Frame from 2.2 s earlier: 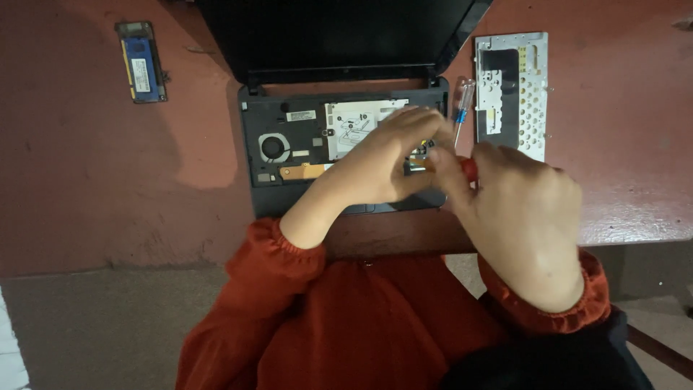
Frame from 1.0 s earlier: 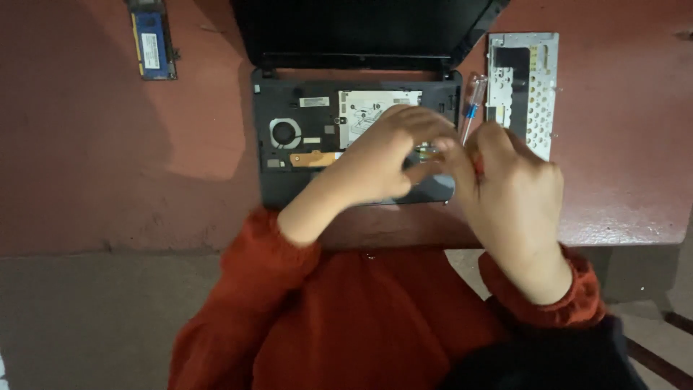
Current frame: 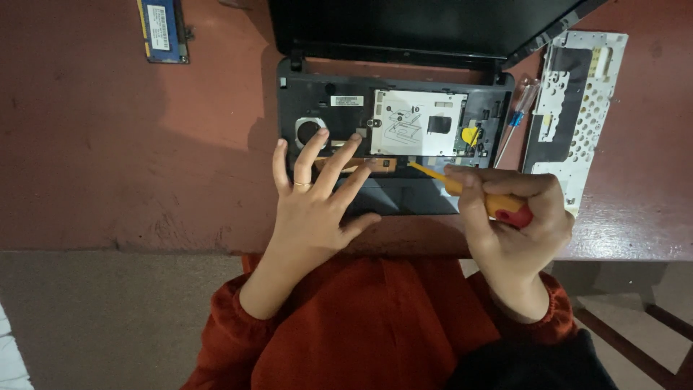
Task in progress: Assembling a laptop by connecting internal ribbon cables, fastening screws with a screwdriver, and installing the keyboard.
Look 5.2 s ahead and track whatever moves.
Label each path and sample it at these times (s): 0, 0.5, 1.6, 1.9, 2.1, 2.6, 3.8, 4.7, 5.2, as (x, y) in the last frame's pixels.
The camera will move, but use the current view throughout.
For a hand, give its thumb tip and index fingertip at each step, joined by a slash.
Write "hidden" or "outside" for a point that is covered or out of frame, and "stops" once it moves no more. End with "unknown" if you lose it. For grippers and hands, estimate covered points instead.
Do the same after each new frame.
yellow screwdriver with red cap: (474, 194) (454, 211) (453, 185) (453, 183) (446, 185) (445, 187) (435, 191) (460, 181) (395, 180)
left hand: (386, 213)/(374, 163) (385, 216)/(373, 163) (442, 210)/(477, 146) (447, 177)/(461, 174) (429, 178)/(478, 166) (433, 182)/(469, 164) (435, 215)/(469, 165) (340, 201)/(323, 136) (335, 199)/(295, 137)
right hand: (467, 178)/(486, 190) (434, 211)/(448, 210) (435, 170)/(496, 199) (468, 217)/(455, 176) (439, 196)/(476, 183) (470, 206)/(448, 194) (419, 208)/(449, 188) (427, 183)/(466, 168) (389, 173)/(419, 175)

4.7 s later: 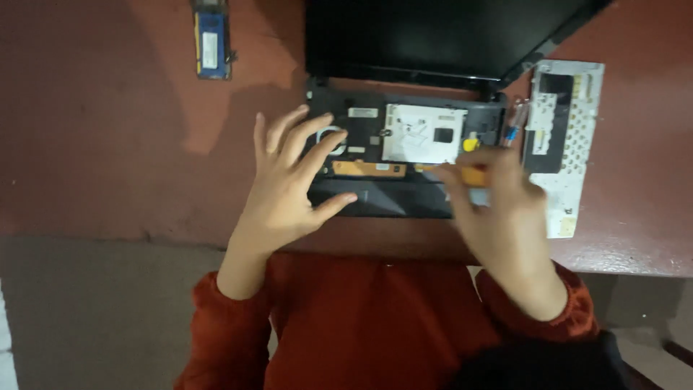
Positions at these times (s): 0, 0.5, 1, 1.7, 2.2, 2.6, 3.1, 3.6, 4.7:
yellow screwdriver with red cap: (463, 174) (407, 170) (412, 159) (419, 143) (365, 173) (367, 171) (382, 157) (370, 160) (365, 154)
left hand: (357, 196)/(344, 137) (351, 197)/(318, 140) (351, 197)/(314, 138) (349, 196)/(314, 138) (350, 195)/(323, 134) (366, 164)/(367, 164) (375, 213)/(373, 113) (359, 170)/(380, 134) (367, 174)/(385, 121)
right hand: (435, 177)/(469, 162) (401, 165)/(428, 165) (412, 146)/(436, 142) (429, 127)/(447, 124) (381, 209)/(374, 202) (325, 184)/(391, 153) (350, 149)/(414, 157) (361, 165)/(398, 160) (349, 165)/(390, 135)

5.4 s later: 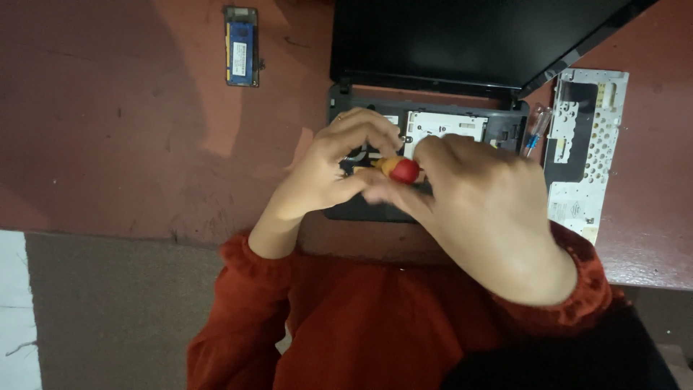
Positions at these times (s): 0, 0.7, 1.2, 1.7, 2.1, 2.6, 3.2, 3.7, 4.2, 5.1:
yellow screwdriver with red cap: (390, 167) (390, 173) (462, 127) (461, 129) (419, 146) (427, 117) (427, 119) (415, 119) (425, 133) (430, 119)
left hand: (391, 175)/(390, 160) (391, 175)/(399, 163) (371, 180)/(357, 126) (358, 174)/(348, 126) (358, 177)/(347, 128) (394, 162)/(397, 101) (421, 135)/(447, 100) (420, 131)/(436, 126) (415, 135)/(434, 125) (428, 152)/(451, 97)
right hand: (364, 198)/(444, 184) (379, 205)/(378, 144) (465, 123)/(485, 118) (463, 125)/(486, 127) (417, 164)/(426, 163) (417, 127)/(440, 105) (413, 133)/(451, 104) (431, 145)/(422, 131) (407, 176)/(400, 101) (425, 124)/(449, 112)

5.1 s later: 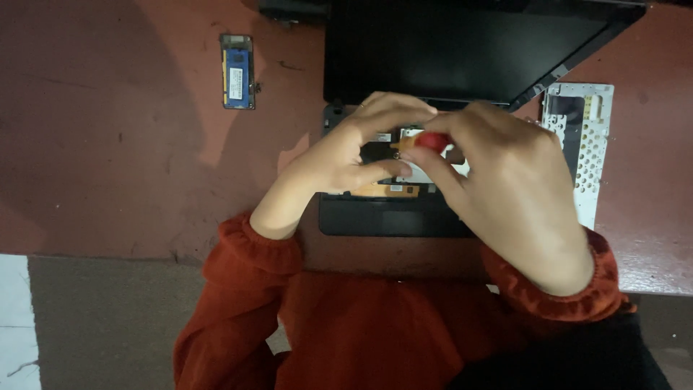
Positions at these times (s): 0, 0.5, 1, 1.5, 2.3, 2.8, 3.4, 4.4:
yellow screwdriver with red cap: (415, 143) (409, 145) (410, 147) (410, 150) (410, 154) (421, 147) (389, 141) (349, 144)
left hand: (416, 172)/(435, 120) (409, 162)/(434, 123) (405, 147)/(437, 115) (410, 151)/(439, 133) (403, 156)/(437, 116) (334, 175)/(324, 142) (316, 179)/(319, 150) (356, 171)/(351, 139)
right hand: (411, 148)/(432, 136) (403, 158)/(421, 125) (425, 153)/(414, 144) (446, 156)/(410, 154) (414, 158)/(412, 149) (414, 156)/(423, 133) (385, 142)/(407, 135) (311, 187)/(384, 131)

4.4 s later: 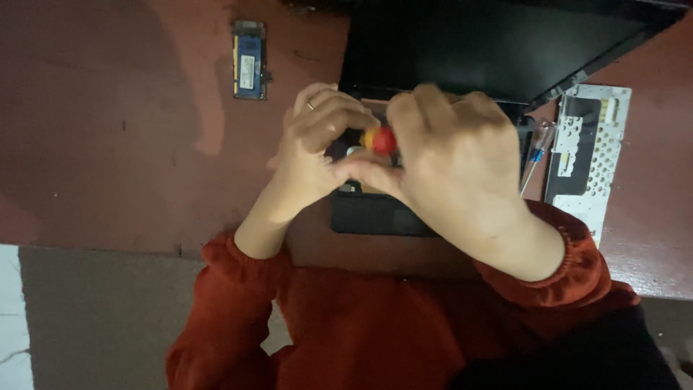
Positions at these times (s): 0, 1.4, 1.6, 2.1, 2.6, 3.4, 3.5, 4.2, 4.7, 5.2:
yellow screwdriver with red cap: (372, 140) hidden (382, 143) (381, 140) (380, 141) (373, 143) (373, 140) (373, 134) (384, 189) (380, 187)
left hand: (379, 168)/(372, 134) (376, 146)/(385, 130) (369, 138)/(399, 107) (374, 141)/(387, 131) (387, 153)/(379, 137) (380, 147)/(376, 134) (378, 141)/(378, 139) (346, 126)/(368, 97) (343, 162)/(331, 113) (342, 159)/(330, 116)
right hand: (332, 183)/(410, 127) (387, 167)/(357, 119) (376, 152)/(404, 145) (346, 184)/(397, 95) (365, 138)/(405, 140) (346, 144)/(402, 142) (327, 140)/(407, 150) (372, 134)/(386, 113) (371, 194)/(403, 184) (367, 189)/(394, 179)

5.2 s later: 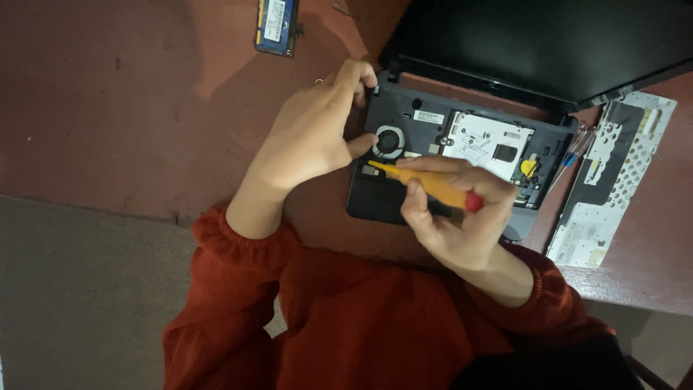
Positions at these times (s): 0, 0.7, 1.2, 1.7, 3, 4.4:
yellow screwdriver with red cap: (429, 183) (398, 178) (402, 183) hidden (634, 235) (573, 227)
laptop keyboard with silver backing: (610, 178) (610, 178) (610, 178) (610, 178) (610, 178) (608, 234)
left hand: (372, 141)/(368, 89) (381, 207)/(410, 146) (390, 199)/(431, 134) (393, 179)/(424, 168) (400, 155)/(402, 112) (514, 241)/(539, 191)
right hand: (410, 182)/(450, 177) (388, 187)/(437, 188) (402, 199)/(414, 167) (400, 200)/(391, 187) (643, 199)/(645, 236) (602, 288)/(642, 258)

